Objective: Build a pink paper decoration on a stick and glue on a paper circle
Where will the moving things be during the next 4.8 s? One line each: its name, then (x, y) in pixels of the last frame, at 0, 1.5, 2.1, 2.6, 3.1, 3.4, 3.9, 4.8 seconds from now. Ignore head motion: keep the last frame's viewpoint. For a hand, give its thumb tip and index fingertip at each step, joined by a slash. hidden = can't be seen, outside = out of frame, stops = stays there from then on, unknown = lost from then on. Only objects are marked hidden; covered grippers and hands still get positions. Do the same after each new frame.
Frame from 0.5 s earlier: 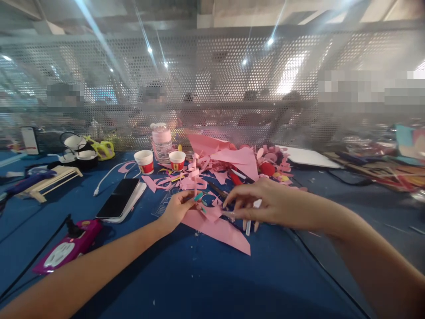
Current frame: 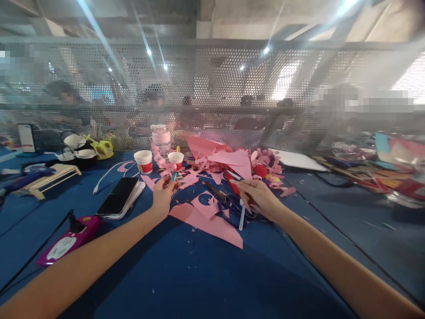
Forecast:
pink paper decoration on a stick: (170, 168) (178, 165) (180, 170) (184, 176) (181, 172) (219, 192) (184, 169) (196, 184)
left hand: (179, 178)/(174, 178) (192, 184)/(192, 182) (194, 187)/(192, 188) (196, 190)/(195, 193) (193, 185)/(189, 186) (212, 223)/(208, 229) (192, 183)/(188, 186) (213, 224)/(218, 215)
right hand: (234, 181)/(245, 196) (203, 191)/(214, 195) (223, 161)/(235, 175) (216, 163)/(200, 184) (209, 176)/(203, 183) (225, 168)/(230, 168) (222, 167)/(230, 178) (200, 180)/(212, 200)

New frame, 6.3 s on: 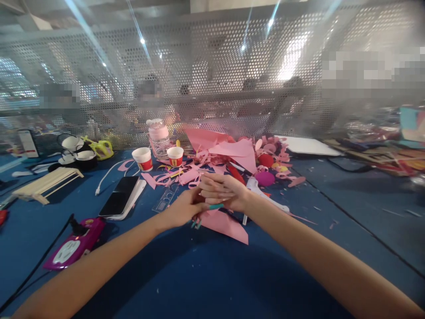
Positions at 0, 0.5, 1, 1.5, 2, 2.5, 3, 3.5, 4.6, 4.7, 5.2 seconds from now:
pink paper decoration on a stick: (196, 180) (197, 180) (196, 175) (197, 172) (197, 171) (196, 178) (199, 173) (197, 177) (194, 181) stops
left hand: (215, 205)/(216, 202) (186, 170)/(192, 175) (207, 189)/(211, 182) (188, 177)/(191, 176) (191, 178)/(187, 171) (187, 174)/(181, 169) (195, 179)/(192, 173) (182, 173)/(182, 174) (191, 196)/(198, 193) stops
right hand: (202, 174)/(217, 185) (215, 164)/(230, 172) (202, 178)/(215, 190) (206, 178)/(226, 196) (214, 177)/(212, 176) (211, 173)/(224, 188) (203, 173)/(206, 190) (209, 170)/(215, 188) (193, 195)/(203, 212) stops

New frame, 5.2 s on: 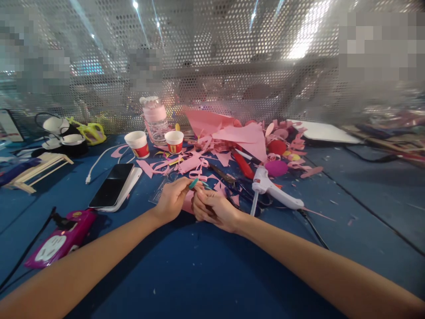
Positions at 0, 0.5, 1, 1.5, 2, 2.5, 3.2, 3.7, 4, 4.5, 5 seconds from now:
left hand: (192, 186)/(204, 185) (188, 184)/(198, 187) (184, 177)/(192, 178) (191, 184)/(199, 185) (189, 183)/(197, 185) (191, 184)/(199, 182) (190, 184)/(198, 185) (191, 182)/(196, 185) (185, 179)/(190, 181) (192, 184)/(188, 196) (191, 191)/(188, 201)

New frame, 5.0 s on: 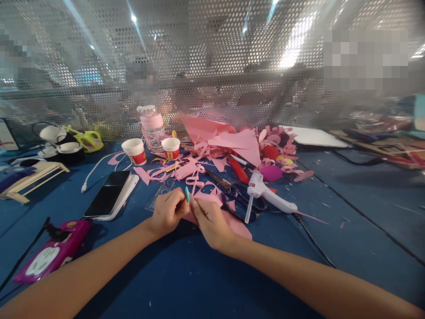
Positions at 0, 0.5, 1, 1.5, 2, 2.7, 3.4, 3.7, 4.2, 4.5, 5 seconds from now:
left hand: (187, 197)/(184, 207) (185, 195)/(188, 200) (185, 196)/(186, 205) (187, 200)/(188, 209) (191, 198)/(191, 196) (186, 195)/(197, 197) (188, 193)/(192, 196) stops
right hand: (190, 199)/(197, 217) (191, 194)/(197, 213) (190, 196)/(198, 215) (199, 187)/(202, 207) (189, 197)/(199, 214) (192, 198)/(206, 214) stops

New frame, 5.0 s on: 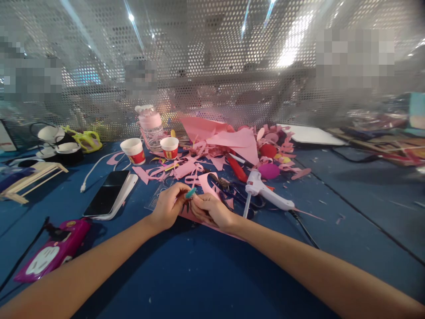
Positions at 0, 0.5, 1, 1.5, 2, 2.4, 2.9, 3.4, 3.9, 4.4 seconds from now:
white hot glue gun: (263, 190) (263, 190) (263, 190) (263, 190) (263, 190) (263, 190) (263, 190) (263, 190) (259, 186) (291, 176)
left hand: (189, 193)/(191, 194) (187, 192)/(190, 197) (188, 190)/(190, 196) (186, 189)/(189, 196) (190, 194)/(191, 194) (190, 193)/(190, 195) (183, 184)/(182, 192) (190, 193)/(185, 205) (185, 190)/(190, 194) (190, 194)/(192, 193)
right hand: (191, 195)/(205, 214) (191, 196)/(206, 214) (191, 195)/(206, 213) (190, 196)/(205, 213) (191, 196)/(205, 213) (190, 196)/(204, 214) (181, 197)/(198, 218) (233, 213)/(227, 199) (271, 195)/(265, 188) (298, 190)/(287, 175)

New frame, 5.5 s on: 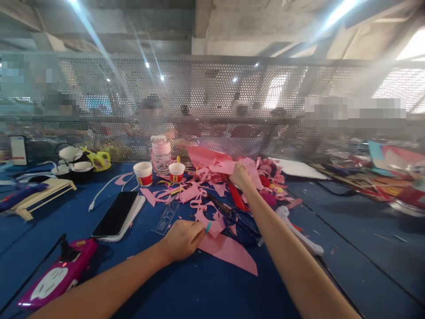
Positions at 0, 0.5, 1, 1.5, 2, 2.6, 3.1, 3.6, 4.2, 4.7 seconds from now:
large notched pink paper sheet: (242, 168) (262, 140) (264, 124) (242, 143) (214, 145) (231, 144) (244, 144) (255, 138) (245, 143) (248, 151)
small pink paper scrap: (189, 193) (189, 193) (189, 193) (189, 193) (189, 193) (189, 193) (189, 193) (189, 193) (187, 187) (169, 167)
left hand: (203, 230)/(199, 238) (206, 232)/(201, 242) (207, 234)/(203, 245) (206, 235)/(204, 244) (208, 203)/(195, 179) (227, 178)/(222, 185) (166, 168)/(163, 172) (179, 179)/(177, 178) (186, 186)/(184, 186) (173, 165)/(170, 166)
right hand: (225, 172)/(227, 162) (258, 143)/(255, 147) (259, 131)/(253, 132) (249, 145)/(250, 138) (227, 149)/(225, 143) unknown

